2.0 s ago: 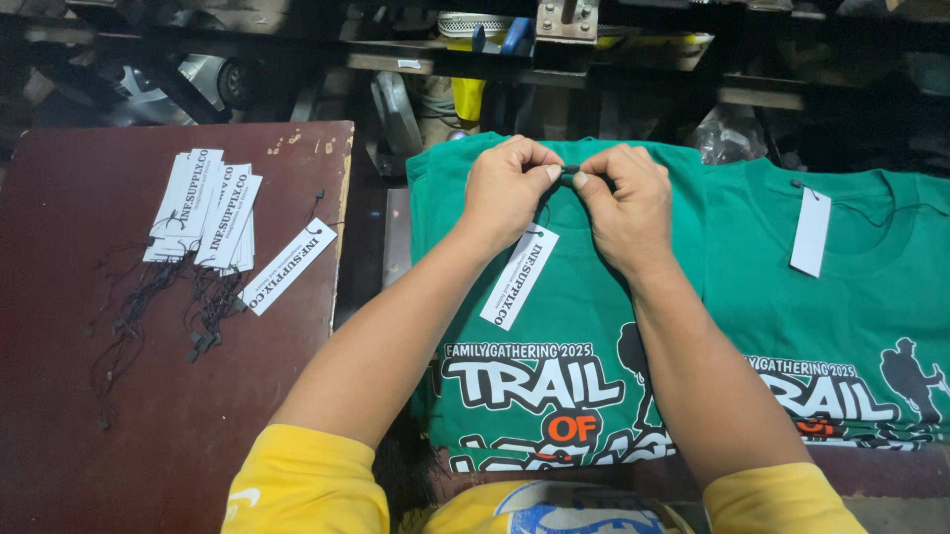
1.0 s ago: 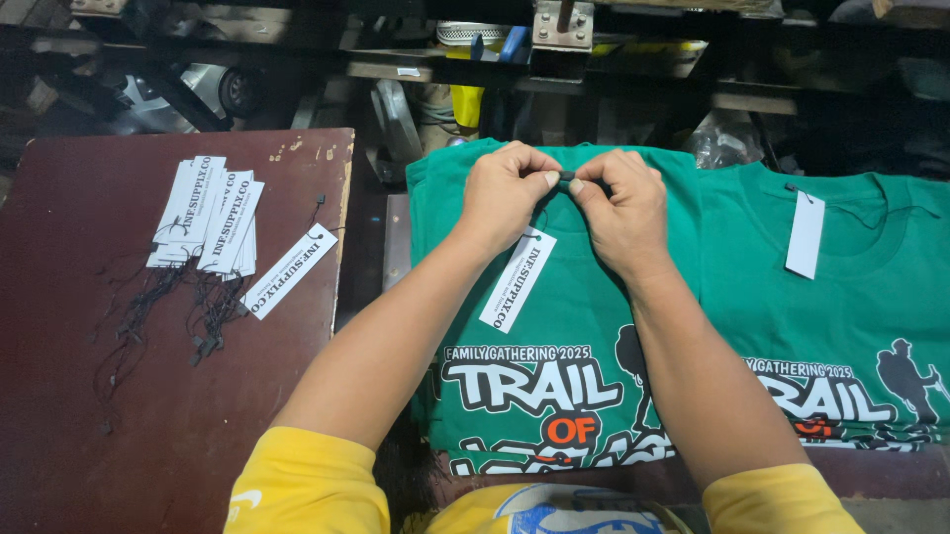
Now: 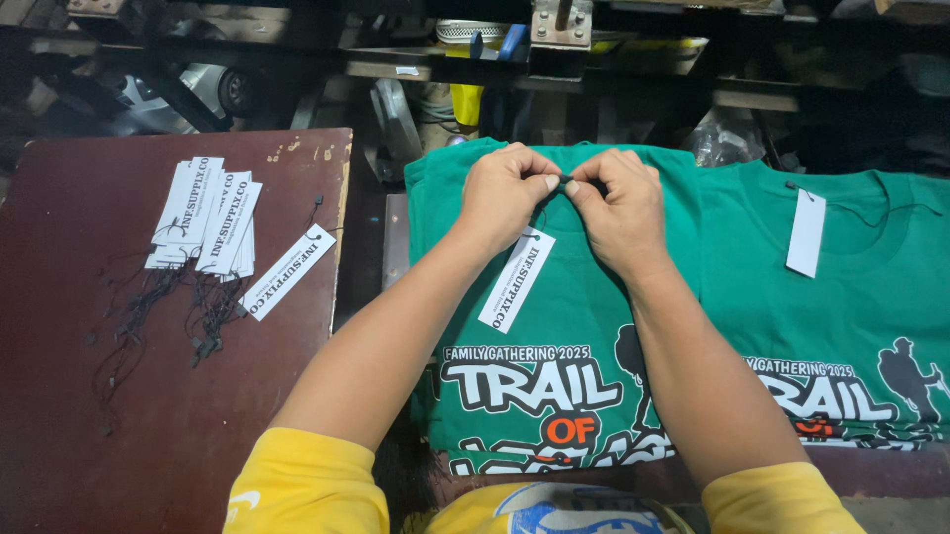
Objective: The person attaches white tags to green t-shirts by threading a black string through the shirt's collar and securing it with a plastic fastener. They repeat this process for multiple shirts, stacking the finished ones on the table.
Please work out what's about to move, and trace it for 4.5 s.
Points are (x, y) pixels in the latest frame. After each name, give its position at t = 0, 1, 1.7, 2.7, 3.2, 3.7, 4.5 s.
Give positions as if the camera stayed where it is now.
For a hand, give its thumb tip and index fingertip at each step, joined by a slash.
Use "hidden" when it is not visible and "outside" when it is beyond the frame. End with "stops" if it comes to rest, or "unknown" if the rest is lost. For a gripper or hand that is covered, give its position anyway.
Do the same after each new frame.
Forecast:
right hand: (567, 184)/(575, 185) (568, 181)/(576, 182) (567, 182)/(575, 185) (569, 181)/(576, 181) (579, 182)/(586, 167) (578, 184)/(585, 167) (584, 184)/(583, 176)

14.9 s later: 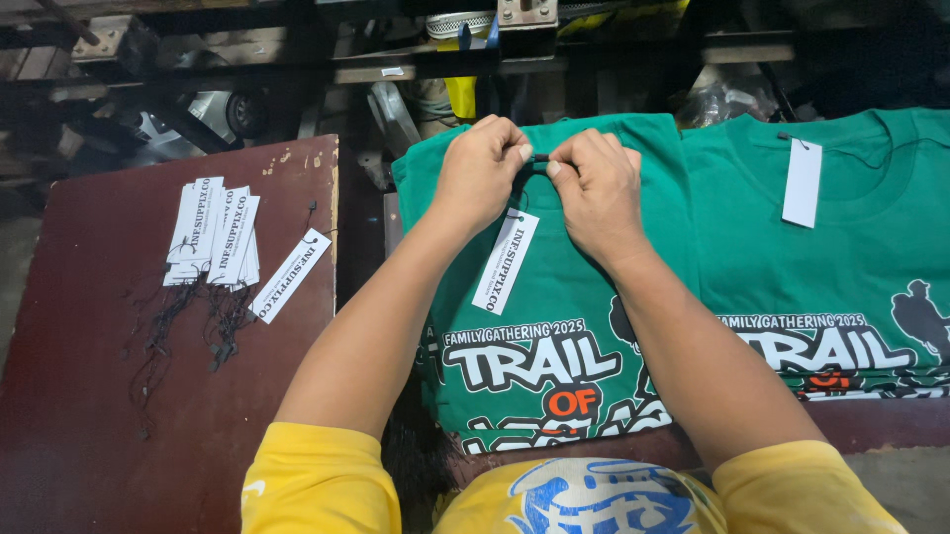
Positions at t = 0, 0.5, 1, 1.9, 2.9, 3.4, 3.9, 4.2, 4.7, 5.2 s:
left hand: (526, 147)/(524, 154) (533, 152)/(525, 159) (542, 157)/(533, 161) (533, 155)/(527, 163) (533, 151)/(529, 159) (537, 153)/(529, 159) (538, 153)/(530, 161) (538, 152)/(530, 160) (521, 155)/(518, 153) (529, 159)/(522, 163)

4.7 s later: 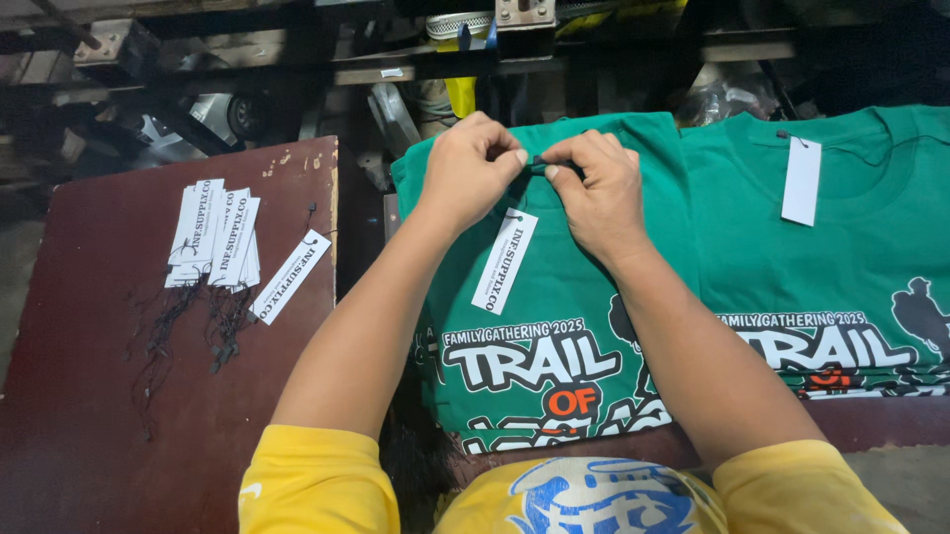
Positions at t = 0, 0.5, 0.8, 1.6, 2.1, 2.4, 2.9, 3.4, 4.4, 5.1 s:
white hang tag with black string: (505, 261) (505, 261) (504, 263) (505, 263) (505, 264) (505, 264) (504, 264) (505, 264) (510, 222) (513, 209)
left hand: (520, 155)/(517, 153) (527, 158)/(520, 162) (534, 155)/(525, 160) (536, 154)/(529, 160) (541, 155)/(530, 158) (541, 155)/(530, 160) (541, 156)/(531, 161) (543, 158)/(533, 162) (478, 114)/(492, 109) (510, 108)/(504, 121)
right hand: (547, 168)/(544, 162) (548, 170)/(554, 150) (550, 171)/(559, 151) (557, 160)/(556, 159) (556, 161)/(555, 154) (558, 162)/(555, 157) (552, 164)/(552, 163) (558, 160)/(558, 163) (667, 119)/(667, 109) (717, 133)/(720, 128)

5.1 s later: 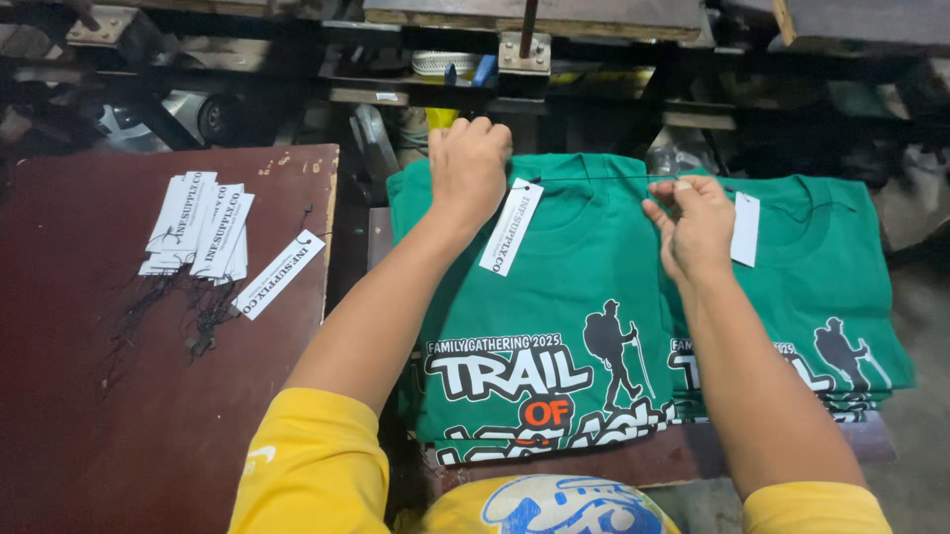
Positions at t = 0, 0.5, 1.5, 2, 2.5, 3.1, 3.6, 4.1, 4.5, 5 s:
white hang tag with black string: (511, 227) (509, 235) (534, 242) (534, 242) (534, 242) (534, 242) (534, 242) (561, 245) (594, 249) (704, 232)
folded green printed t-shirt: (537, 298) (537, 298) (537, 298) (537, 298) (537, 298) (543, 304) (537, 295) (573, 289) (586, 291) (695, 275)
left hand: (506, 141)/(500, 152) (550, 156)/(550, 156) (527, 218)/(524, 194) (537, 234)/(526, 194) (680, 432)/(649, 358) (638, 328)/(641, 321) (612, 417)/(645, 370) (624, 396)/(665, 353) (596, 417)/(651, 376) (707, 401)/(742, 355)
right hand: (678, 184)/(681, 180) (679, 179)/(682, 175) (623, 203)/(623, 173) (587, 223)/(586, 190) (662, 199)/(650, 184) (733, 229)/(687, 208) (624, 207)/(675, 163) (667, 210)/(681, 155) (668, 216)/(673, 163) (772, 192)/(786, 136)

